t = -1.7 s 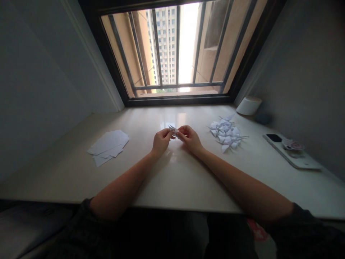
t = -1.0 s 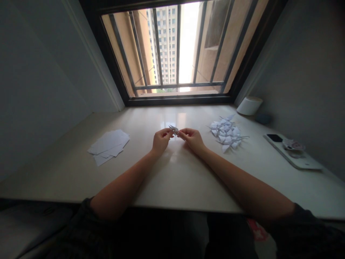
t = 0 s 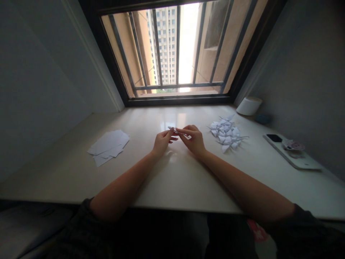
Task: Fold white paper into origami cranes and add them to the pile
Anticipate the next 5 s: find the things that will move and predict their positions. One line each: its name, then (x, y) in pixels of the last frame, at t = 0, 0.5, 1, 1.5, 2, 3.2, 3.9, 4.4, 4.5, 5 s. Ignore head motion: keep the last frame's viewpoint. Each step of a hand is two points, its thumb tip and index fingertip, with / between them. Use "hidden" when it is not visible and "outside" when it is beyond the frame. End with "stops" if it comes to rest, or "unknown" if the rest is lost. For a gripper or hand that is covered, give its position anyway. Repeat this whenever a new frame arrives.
right hand: (179, 133)/(175, 129) (177, 137)/(171, 131) (174, 139)/(173, 135) (174, 137)/(175, 136) (175, 134)/(176, 134) (177, 133)/(176, 130) (176, 134)/(176, 128) (176, 134)/(176, 127) (176, 134)/(176, 128) (177, 133)/(176, 131)

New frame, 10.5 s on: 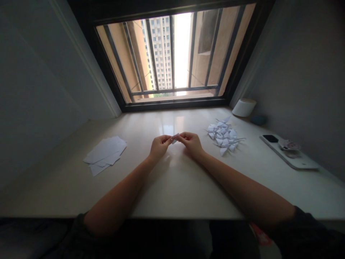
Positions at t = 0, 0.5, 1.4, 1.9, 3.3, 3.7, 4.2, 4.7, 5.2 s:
partly folded white paper crane: (175, 138) (175, 139) (175, 139) (174, 137) (176, 137) (174, 135) (172, 133) stops
left hand: (175, 138)/(175, 140) (180, 144)/(174, 136) (175, 141)/(177, 141) (174, 138)/(175, 137) (178, 142)/(176, 140) (177, 139)/(175, 140) (175, 136)/(175, 138) stops

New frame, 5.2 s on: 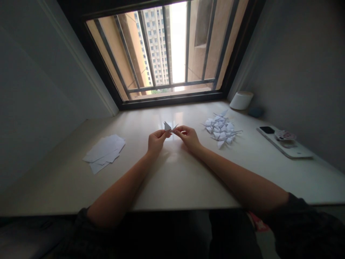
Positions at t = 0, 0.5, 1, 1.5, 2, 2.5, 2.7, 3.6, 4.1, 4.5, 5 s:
right hand: (173, 131)/(174, 132) (173, 130)/(174, 132) (174, 131)/(174, 134) (179, 125)/(175, 131) (179, 124)/(177, 132) (178, 125)/(178, 131) (177, 126)/(177, 132) stops

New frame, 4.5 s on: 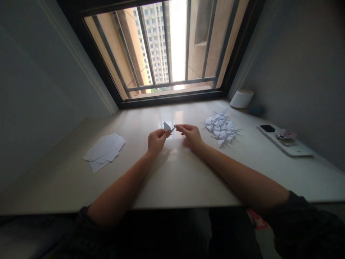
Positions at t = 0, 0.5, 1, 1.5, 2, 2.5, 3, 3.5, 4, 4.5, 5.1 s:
partly folded white paper crane: (168, 127) (168, 128) (169, 128) (169, 128) (170, 128) (170, 129) (173, 131) (175, 131) (173, 134) stops
left hand: (171, 130)/(171, 134) (172, 131)/(171, 134) (172, 132)/(171, 135) (172, 132)/(171, 135) (174, 132)/(173, 137) (174, 133)/(174, 136) (177, 135)/(176, 139) (174, 132)/(173, 132) (170, 130)/(171, 131) stops
right hand: (176, 126)/(175, 127) (177, 126)/(176, 127) (177, 127)/(176, 130) (178, 124)/(177, 126) (177, 126)/(177, 130) (177, 127)/(177, 130) (174, 132)/(175, 131) (174, 131)/(176, 133) (170, 137)/(173, 137) stops

